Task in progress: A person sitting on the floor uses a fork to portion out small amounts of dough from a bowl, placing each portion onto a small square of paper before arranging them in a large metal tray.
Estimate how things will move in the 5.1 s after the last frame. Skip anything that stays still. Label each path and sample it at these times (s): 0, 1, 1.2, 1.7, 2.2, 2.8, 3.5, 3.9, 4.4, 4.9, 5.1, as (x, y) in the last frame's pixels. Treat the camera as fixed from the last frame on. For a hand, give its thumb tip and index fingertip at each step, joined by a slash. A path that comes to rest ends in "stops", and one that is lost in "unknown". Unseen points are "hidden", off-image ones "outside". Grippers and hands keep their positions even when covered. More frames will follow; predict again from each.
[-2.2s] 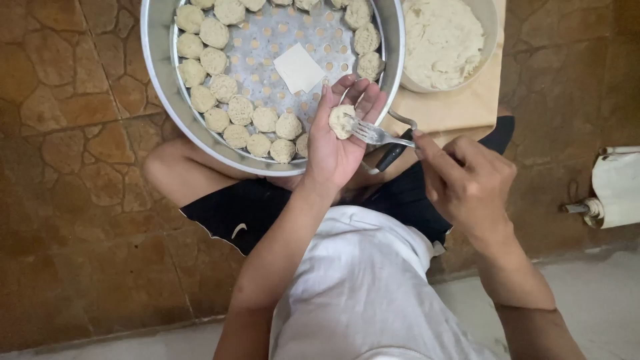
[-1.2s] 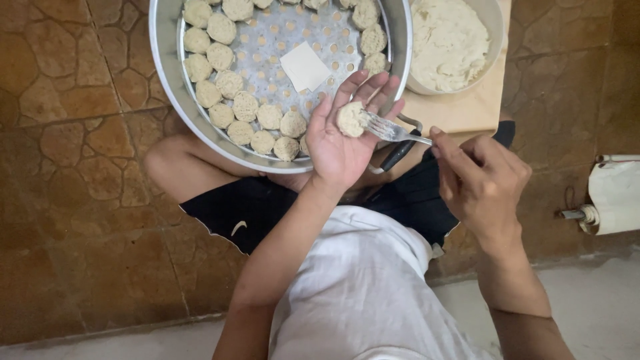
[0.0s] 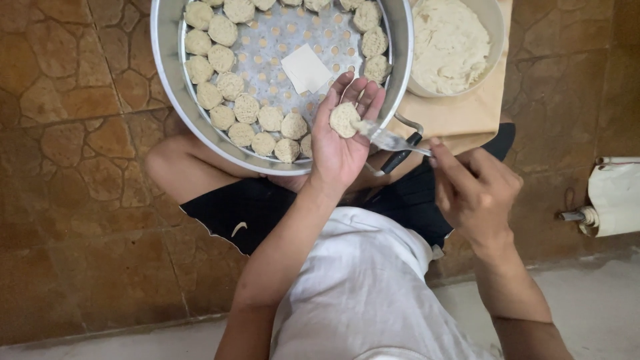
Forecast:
metal fork: (412, 148) (417, 145) (412, 144) (419, 139) (415, 144) (422, 142) (430, 135) (428, 134) (422, 128) (419, 133) (420, 135)
round dough dumpling: (345, 120) (348, 133) stops
left hand: (334, 92)/(349, 76) (353, 107)/(357, 82) (354, 109)/(359, 84) (336, 94)/(361, 82) (349, 98)/(364, 82) (348, 101)/(362, 84) (342, 100)/(364, 82) (354, 105)/(366, 84) stops
right hand: (443, 155)/(433, 145) (446, 148)/(438, 140) (439, 147)/(431, 138) (445, 142)/(440, 133) (461, 137)/(439, 141) (462, 123)/(441, 129) (496, 129)/(464, 126) (494, 123)/(461, 126) (466, 125)/(444, 128) (452, 126)/(442, 126) (454, 129)/(443, 128)

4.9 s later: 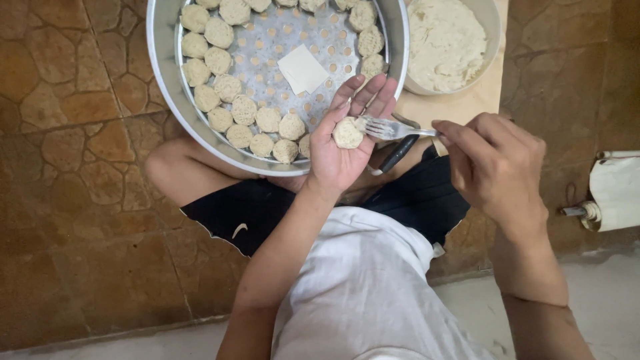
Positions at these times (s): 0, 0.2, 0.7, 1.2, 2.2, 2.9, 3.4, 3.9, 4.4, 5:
metal fork: (416, 131) (417, 134) (423, 134) (413, 137) (411, 137) (428, 138) (425, 143) (420, 146) (420, 141) (420, 137)
left hand: (349, 103)/(361, 81) (347, 101)/(361, 81) (344, 98)/(362, 82) (346, 99)/(364, 81) (346, 98)/(362, 81) (342, 97)/(359, 78) (329, 92)/(360, 77) (344, 104)/(360, 77) (342, 111)/(367, 77) (339, 107)/(352, 68)
right hand: (449, 124)/(438, 124) (451, 127)/(439, 126) (465, 126)/(450, 128) (460, 139)/(434, 134) (451, 131)/(434, 130) (458, 139)/(452, 132) (447, 146)/(444, 137) (441, 148)/(443, 141) (443, 145)/(446, 135) (441, 138)/(442, 132)

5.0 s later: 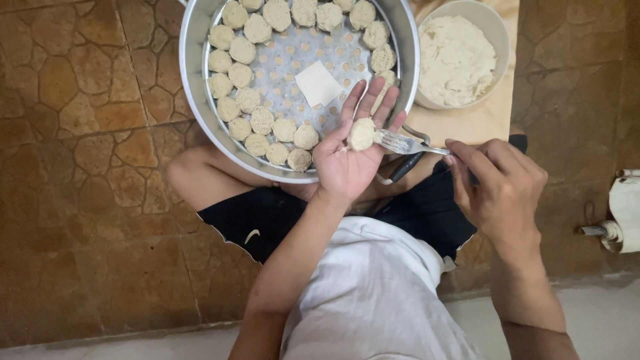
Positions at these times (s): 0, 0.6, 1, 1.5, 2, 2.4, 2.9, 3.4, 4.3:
metal fork: (428, 149) (425, 150) (428, 154) (469, 129) (504, 87) (497, 85) (490, 81) (499, 83) (458, 118)
left hand: (350, 119)/(364, 83) (351, 114)/(365, 81) (348, 114)/(367, 85) (335, 106)/(364, 86) (333, 108)/(368, 89) (332, 108)/(367, 90) (333, 107)/(367, 90) (334, 106)/(372, 87) (353, 105)/(375, 86)
right hand: (449, 150)/(450, 145) (446, 149)/(447, 142) (460, 153)/(457, 147) (497, 139)/(493, 140) (534, 83)/(541, 103) (532, 87)/(537, 110) (533, 86)/(525, 101) (511, 76)/(539, 102) (484, 116)/(487, 128)

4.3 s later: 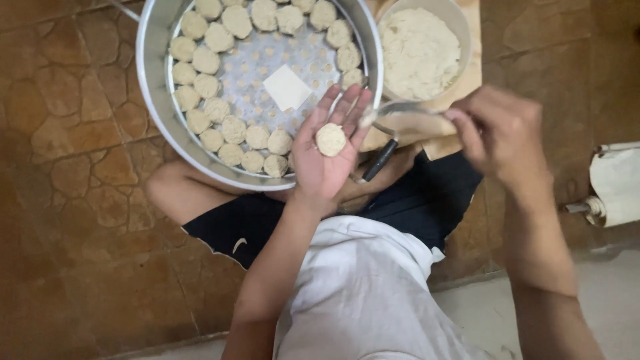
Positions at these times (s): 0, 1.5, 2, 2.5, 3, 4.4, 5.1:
metal fork: (424, 113) (395, 140) (397, 147) (389, 131) (385, 134) (398, 142) (392, 147)
left hand: (318, 109)/(339, 88) (321, 117)/(334, 97) (317, 114)/(329, 97) (318, 124)/(344, 96) (318, 113)/(330, 93) (306, 115)/(332, 90) (313, 110)/(327, 93)
right hand: (448, 109)/(454, 120) (415, 127)/(425, 129) (416, 134)/(429, 149) (425, 131)/(419, 138) (412, 138)/(404, 133) (419, 138)/(418, 136) (419, 149)/(422, 157)

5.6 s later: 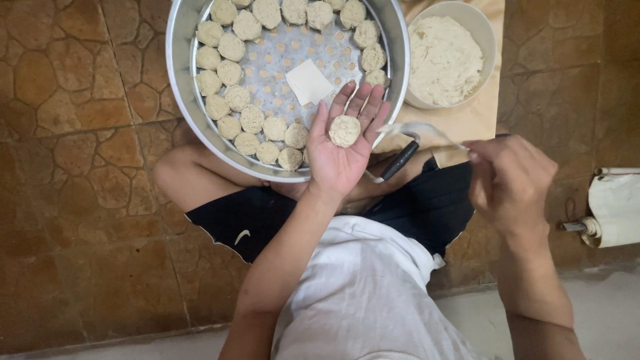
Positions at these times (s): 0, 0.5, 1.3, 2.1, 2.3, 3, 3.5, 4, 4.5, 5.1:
metal fork: (438, 133) (494, 95) (476, 85) (471, 85) (474, 81) (467, 91) (469, 91) (466, 90) (486, 85) (420, 134)
round dough dumpling: (344, 131) (348, 133) (354, 132) stops
left hand: (322, 101)/(351, 86) (342, 109)/(354, 89) (339, 106)/(361, 90) (346, 107)/(362, 87) (344, 105)/(362, 87) (341, 106)/(364, 89) (344, 103)/(367, 87) stops
right hand: (476, 148)/(470, 151) (522, 94)/(530, 119) (490, 76)/(503, 81) (481, 75)/(487, 92) (487, 71)/(491, 92) (475, 75)/(497, 89) (485, 85)/(491, 96) (480, 83)/(487, 98) (498, 81)/(500, 99) (442, 127)/(447, 138)

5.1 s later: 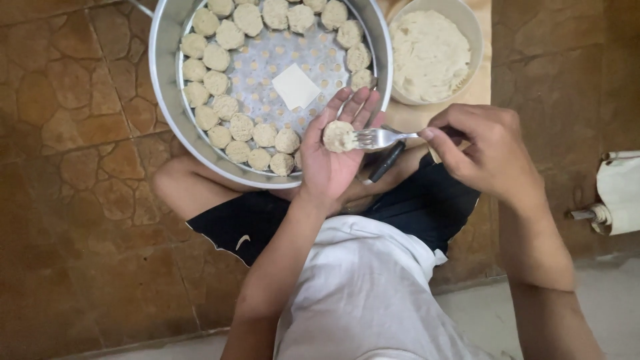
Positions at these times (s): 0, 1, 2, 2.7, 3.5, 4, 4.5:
metal fork: (404, 136) (390, 122) (410, 145) (412, 143) (413, 158) (414, 185) (411, 207)
round dough dumpling: (338, 137) (341, 142) (346, 139) (347, 145) (348, 154) (338, 177) (334, 201)
left hand: (330, 110)/(348, 93) (334, 115)/(349, 101) (329, 120)/(347, 90) (347, 124)/(351, 100) (341, 126)/(354, 108) (328, 152)/(332, 114) (317, 168)/(338, 137)
right hand: (425, 127)/(432, 139) (409, 114)/(448, 126) (454, 137)/(433, 145) (437, 134)/(444, 151) (448, 160)/(439, 166) (478, 172)/(448, 178) (466, 211)/(437, 203)

